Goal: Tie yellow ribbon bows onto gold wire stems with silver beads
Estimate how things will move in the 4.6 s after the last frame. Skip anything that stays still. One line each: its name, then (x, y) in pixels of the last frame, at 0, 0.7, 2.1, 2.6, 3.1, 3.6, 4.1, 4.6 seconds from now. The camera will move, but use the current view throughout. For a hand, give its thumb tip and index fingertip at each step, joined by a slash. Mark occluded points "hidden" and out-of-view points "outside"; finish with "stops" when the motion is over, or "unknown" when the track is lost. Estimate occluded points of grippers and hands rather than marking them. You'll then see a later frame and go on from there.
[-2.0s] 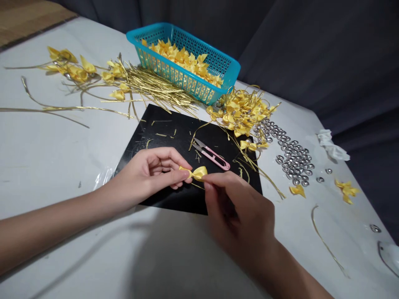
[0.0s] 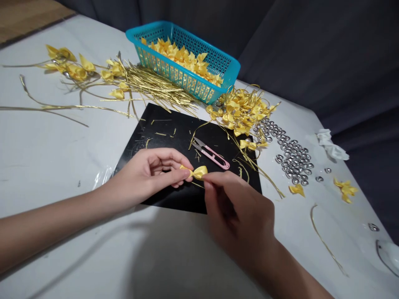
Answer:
yellow ribbon bow with gold wire and silver bead: (196, 172) (196, 168) (205, 184) (201, 184) (203, 184) (193, 174) (192, 170) (193, 174)
right hand: (210, 187)/(203, 189) (207, 191)/(202, 199) (211, 199)/(205, 191) (200, 201)/(197, 201) (196, 192)/(196, 192) (190, 183)/(192, 185) (194, 179)/(191, 182) (193, 181)/(191, 187)

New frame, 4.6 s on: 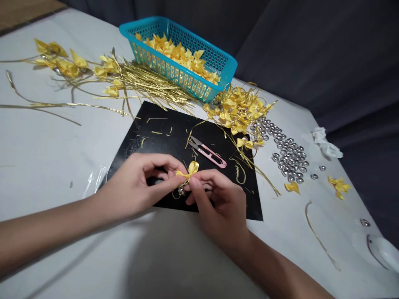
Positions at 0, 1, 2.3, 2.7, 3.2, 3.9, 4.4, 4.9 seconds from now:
yellow ribbon bow with gold wire and silver bead: (190, 173) (193, 184) (188, 185) (195, 191) (190, 178) (191, 174) (189, 169) (190, 171)
left hand: (189, 178)/(186, 183) (187, 186)/(189, 189) (188, 185)/(189, 190) (183, 189)/(189, 196) (188, 180)/(183, 187) (189, 177)/(185, 181) (189, 172)/(183, 175) (188, 178)/(183, 179)
right hand: (189, 179)/(187, 186) (200, 169)/(200, 173) (191, 177)/(191, 180) (206, 171)/(205, 177) (303, 136)/(299, 138) (304, 148)/(320, 142) (201, 167)/(204, 186) (185, 178)/(193, 182)

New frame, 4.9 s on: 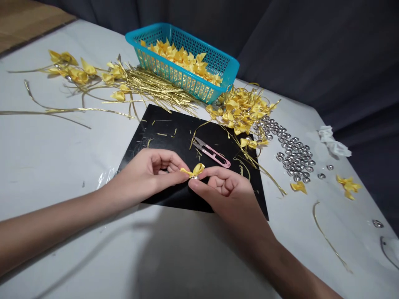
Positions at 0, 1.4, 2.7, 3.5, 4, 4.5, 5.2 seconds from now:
left hand: (193, 177)/(188, 179) (189, 166)/(185, 177) (190, 170)/(185, 184) (190, 170)/(185, 182) (192, 169)/(189, 178) (190, 169)/(187, 180) (193, 172)/(193, 183)
right hand: (190, 178)/(198, 181) (195, 182)/(202, 173) (202, 191)/(188, 189) (200, 195)/(190, 182) (201, 180)/(203, 164) (222, 172)/(241, 199) (192, 174)/(191, 190)

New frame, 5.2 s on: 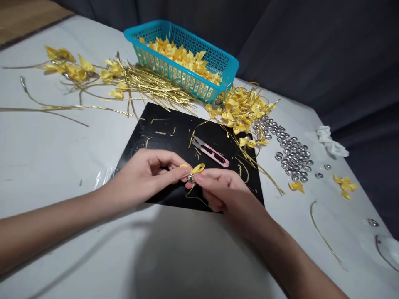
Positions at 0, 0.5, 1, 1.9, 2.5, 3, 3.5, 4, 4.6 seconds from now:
yellow ribbon bow with gold wire and silver bead: (193, 170) (192, 168) (191, 165) (195, 171) (191, 163) (193, 165) (190, 189) (192, 180) (194, 175)
left hand: (192, 171)/(192, 182) (191, 170)/(190, 178) (191, 167)/(189, 176) (193, 174)/(197, 182) (190, 163)/(189, 175) (191, 167)/(191, 173) (184, 170)/(188, 171) (193, 176)/(186, 177) (192, 170)/(184, 170)
right hand: (191, 173)/(189, 189) (189, 183)/(190, 175) (198, 177)/(203, 191) (192, 181)/(197, 185) (218, 171)/(214, 176) (210, 177)/(208, 178) (203, 168)/(205, 177) (204, 176)/(201, 173) (210, 183)/(205, 186)

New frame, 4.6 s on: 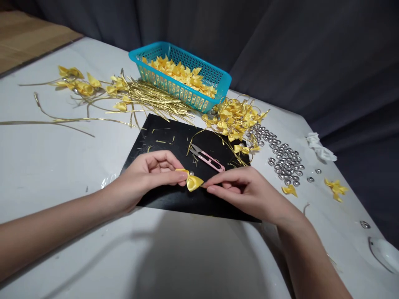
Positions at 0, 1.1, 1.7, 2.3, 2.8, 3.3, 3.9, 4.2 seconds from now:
yellow ribbon bow with gold wire and silver bead: (192, 180) (190, 180) (190, 176) (177, 198) (188, 192) (194, 192) (196, 185) (193, 176)
left hand: (190, 176)/(183, 176) (187, 173)/(180, 164) (191, 180)/(182, 165) (187, 187)/(188, 192) (191, 198)/(190, 179) (194, 196)/(198, 183) (196, 191)/(184, 190) (191, 181)/(176, 182)
right hand: (206, 188)/(202, 190) (191, 186)/(196, 195) (190, 180)/(193, 187) (182, 204)/(182, 194) (184, 194)/(191, 201) (191, 197)/(198, 200) (196, 180)/(198, 190) (202, 166)/(196, 179)

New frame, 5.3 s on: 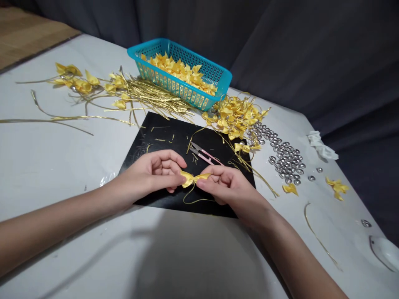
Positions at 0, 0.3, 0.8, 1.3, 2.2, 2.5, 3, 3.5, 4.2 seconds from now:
yellow ribbon bow with gold wire and silver bead: (193, 179) (191, 182) (188, 179) (183, 166) (182, 174) (183, 197) (184, 189) (187, 174) (183, 163)
left hand: (190, 179)/(184, 173) (191, 170)/(184, 178) (190, 181)/(178, 182) (187, 167)/(182, 171) (184, 170)/(179, 178) (184, 191)/(179, 200) (188, 192)/(182, 182) (192, 181)/(186, 185) (186, 164)/(184, 169)
right hand: (190, 184)/(200, 188) (188, 189)/(193, 189) (191, 179)/(188, 174) (188, 197)/(188, 184) (179, 218)/(182, 228) (202, 191)/(197, 202) (212, 175)/(213, 194) (223, 163)/(237, 185) (203, 186)/(225, 197)

